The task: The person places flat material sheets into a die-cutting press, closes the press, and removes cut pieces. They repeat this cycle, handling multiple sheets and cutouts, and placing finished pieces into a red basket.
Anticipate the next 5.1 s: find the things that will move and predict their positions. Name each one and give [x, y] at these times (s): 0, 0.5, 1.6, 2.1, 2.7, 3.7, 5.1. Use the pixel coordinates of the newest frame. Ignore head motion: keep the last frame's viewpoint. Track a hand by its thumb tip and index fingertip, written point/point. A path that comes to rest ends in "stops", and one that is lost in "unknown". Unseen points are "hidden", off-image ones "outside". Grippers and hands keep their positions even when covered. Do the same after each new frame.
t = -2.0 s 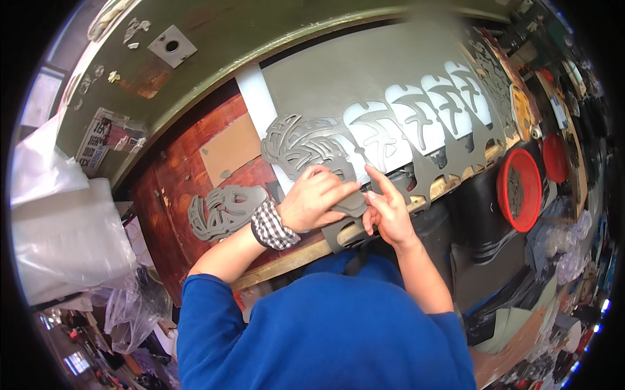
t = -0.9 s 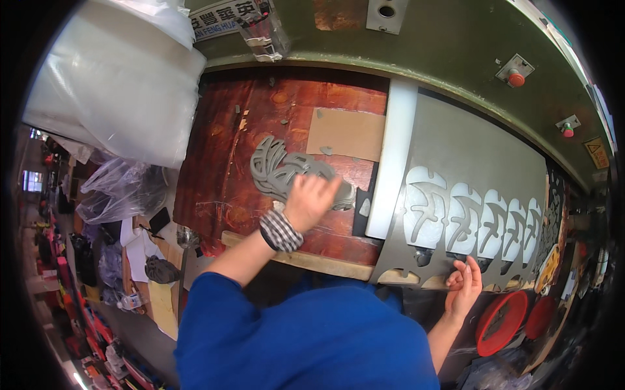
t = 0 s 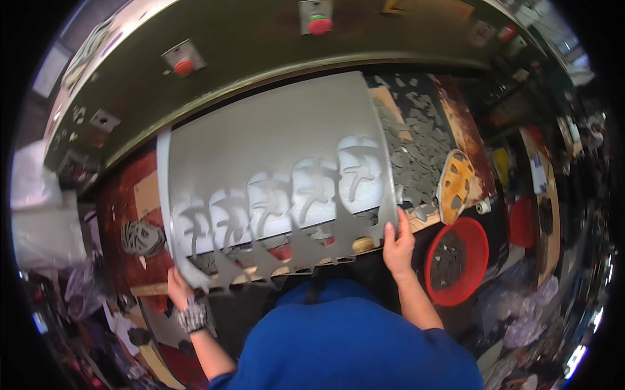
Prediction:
yellow shoe-shaped cutting die: [454, 185] [454, 181] [406, 181] [202, 180] [197, 173] hidden [241, 220]
large grey material sheet: [278, 161] [272, 156] [265, 179] [239, 166] [228, 166] [281, 129] [233, 239]
red wooden sliding press table with white board: [125, 214] [125, 214] [125, 214] [125, 214] [144, 245] [447, 111] [114, 257]
left hand: [176, 269]/[177, 266] [162, 222]/[156, 218] [176, 225]/[170, 218] [188, 231]/[177, 222] [172, 225]/[165, 216] [199, 160]/[195, 156] [184, 247]/[184, 251]
right hand: [388, 226]/[397, 210] [433, 201]/[465, 186] [442, 218]/[409, 182] [214, 219]/[209, 185] [321, 77]/[356, 68] [343, 119]/[343, 128] [256, 256]/[271, 210]

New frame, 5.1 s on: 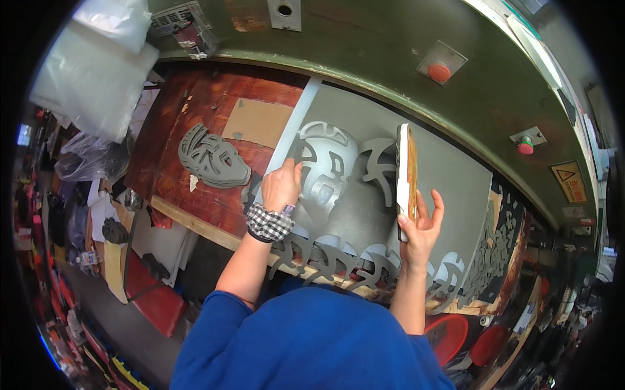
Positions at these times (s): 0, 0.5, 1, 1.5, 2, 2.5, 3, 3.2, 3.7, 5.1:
yellow shoe-shaped cutting die: [406, 180] [422, 180] [381, 152] [381, 152] [381, 152] [381, 152] [374, 177] [374, 178] [374, 182] [444, 203]
large grey material sheet: [381, 190] [381, 190] [381, 190] [381, 190] [388, 176] [404, 198] stops
grey cut shoe piece: [314, 166] [316, 159] [295, 164] [311, 152] [323, 148] [267, 155] [345, 127] [295, 150] [152, 137] [219, 150]
red wooden sliding press table with white board: [190, 122] [190, 122] [202, 137] [229, 111] [225, 115] [196, 142] [191, 119] stops
left hand: [301, 166]/[292, 170] [304, 168]/[292, 149] [272, 166]/[253, 155] [294, 160]/[281, 148] [300, 148]/[288, 136] [278, 157]/[263, 139] [339, 134]/[339, 115] [265, 148]/[256, 137] [165, 149]/[164, 143] [302, 165]/[302, 174]
right hand: [402, 216]/[431, 190] [400, 223]/[435, 204] [386, 188]/[429, 158] [527, 162]/[546, 179] [476, 222]/[480, 224] [437, 195]/[451, 187] [351, 224]/[375, 198] [352, 225]/[376, 199] [357, 229]/[377, 204] [434, 228]/[455, 208]

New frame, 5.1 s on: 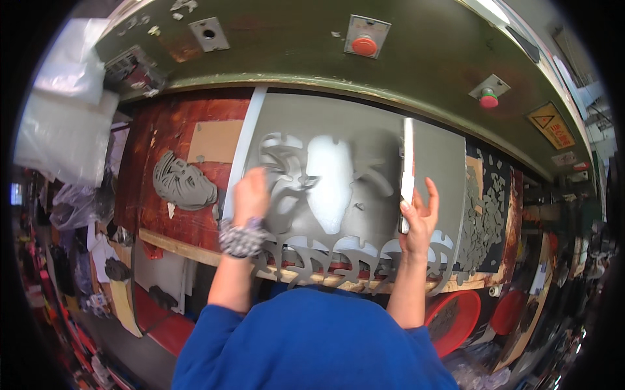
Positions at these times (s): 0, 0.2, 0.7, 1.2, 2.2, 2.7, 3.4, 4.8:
yellow shoe-shaped cutting die: [407, 175] [419, 174] [380, 153] [386, 144] [396, 130] [395, 127] [401, 121] [414, 119]
grey cut shoe piece: [286, 180] [248, 191] [232, 201] [243, 137] [220, 135] [210, 138] [218, 112] [218, 112]
grey cut shoe piece: hidden hidden hidden hidden hidden hidden [378, 146] [295, 136]
red wooden sliding press table with white board: [166, 141] [166, 141] [164, 166] [183, 124] [165, 137] [171, 124] stops
left hand: [259, 168]/[263, 175] [218, 181]/[230, 183] [225, 213]/[220, 213] [237, 143]/[232, 149] [210, 141]/[210, 140] [199, 147]/[181, 153] [393, 107]/[387, 120] [326, 135]/[328, 128]
right hand: [400, 202]/[423, 178] [399, 214]/[438, 186] [365, 190]/[406, 148] [467, 103]/[506, 124] [426, 152]/[445, 140] [386, 162]/[409, 134] [416, 140]/[421, 131] [402, 147]/[422, 123]

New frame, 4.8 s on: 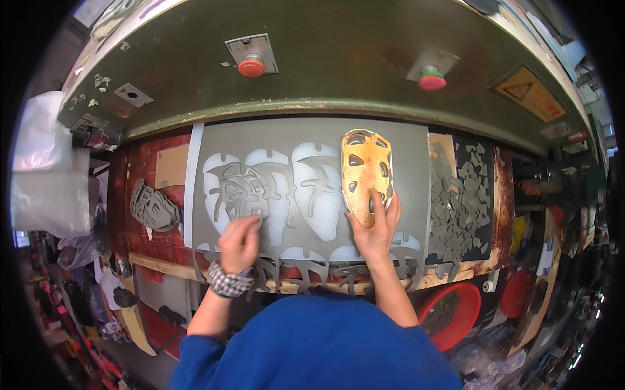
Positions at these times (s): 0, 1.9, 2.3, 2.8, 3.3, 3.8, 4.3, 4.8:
yellow shoe-shaped cutting die: [367, 175] [366, 172] [391, 209] [474, 245] [418, 202] [401, 165] [399, 137] [399, 137]
grey cut shoe piece: [244, 193] [237, 212] stops
grey cut shoe piece: hidden hidden [373, 209] [230, 218] [196, 224] [189, 236] [193, 203] [192, 163]
red wooden sliding press table with white board: [137, 175] [135, 166] [139, 185] [139, 185] [139, 185] [135, 177] [130, 176] [138, 161]
left hand: [252, 227]/[254, 217] [198, 197]/[192, 189] [378, 203]/[369, 211] [204, 207]/[217, 205] [183, 225]/[190, 224] [178, 240]/[173, 237] [184, 205]/[181, 203] [183, 161]/[177, 161]
right hand: [350, 217]/[374, 188] [350, 211]/[381, 177] [391, 245]/[415, 210] [466, 268]/[468, 242] [395, 236]/[424, 212] [381, 210]/[416, 184] [437, 155]/[454, 151] [400, 90]/[456, 87]

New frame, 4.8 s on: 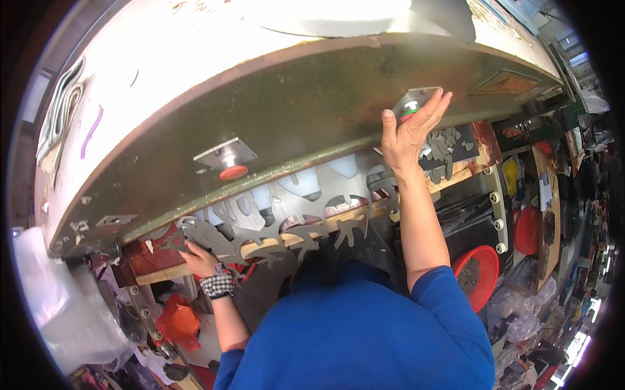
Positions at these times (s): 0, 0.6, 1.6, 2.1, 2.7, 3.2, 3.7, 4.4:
yellow shoe-shaped cutting die: [392, 170] [392, 170] [443, 227] [474, 230] [494, 204] [485, 241] [485, 229] [485, 229]
large grey material sheet: [288, 207] [303, 191] [321, 222] [321, 222] [321, 222] [321, 222] [323, 227] [322, 215]
grey cut shoe piece: [232, 211] [232, 211] [232, 211] [232, 211] [265, 258] [287, 285] [293, 302] [284, 300]
grey cut shoe piece: [195, 236] [198, 239] [402, 204] [224, 220] [270, 317] [280, 301] [288, 317] [281, 309]
grey cut shoe piece: hidden hidden [427, 219] [256, 223] [274, 322] [279, 304] [287, 320] [280, 312]
red wooden sliding press table with white board: [146, 258] [147, 266] [147, 283] stops
left hand: [188, 240]/[180, 239] [188, 250]/[180, 248] [425, 206]/[415, 208] [213, 231]/[227, 215] [247, 321]/[252, 313] [283, 311]/[275, 311] [287, 318]/[269, 309] [282, 309]/[254, 301]
right hand: [379, 112]/[436, 93] [404, 191]/[405, 197] [439, 243]/[444, 211] [466, 248]/[485, 227] [480, 212]/[498, 210] [460, 217]/[478, 207] [452, 217]/[466, 205] [446, 214]/[456, 203]

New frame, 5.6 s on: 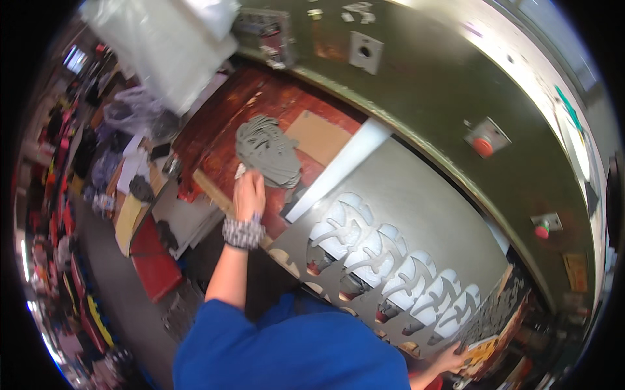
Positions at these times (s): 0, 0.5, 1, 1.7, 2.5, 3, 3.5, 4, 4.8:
yellow shoe-shaped cutting die: [480, 356] [480, 356] [480, 350] [477, 359] [474, 282] stops
large grey material sheet: [400, 239] [405, 239] [406, 236] [412, 238] [471, 268] stops
heap of small grey scraps: [496, 312] [496, 312] [496, 312] [496, 312] [488, 317] [494, 321] [473, 347] [473, 343] [488, 352]
left hand: [261, 178]/[256, 174] [268, 209]/[263, 206] [309, 163]/[304, 152] [304, 163]/[297, 152] [345, 163]/[349, 145] [512, 280]/[522, 268] [477, 341]/[486, 336] [440, 335]/[477, 330] [492, 339]/[493, 334]
right hand: [460, 339]/[469, 341] [453, 345]/[469, 351] [456, 342]/[474, 352] [458, 371]/[464, 357] [482, 269]/[488, 262] [460, 329]/[462, 330] [499, 328]/[506, 323] [468, 332]/[481, 325] [486, 347]/[487, 343]

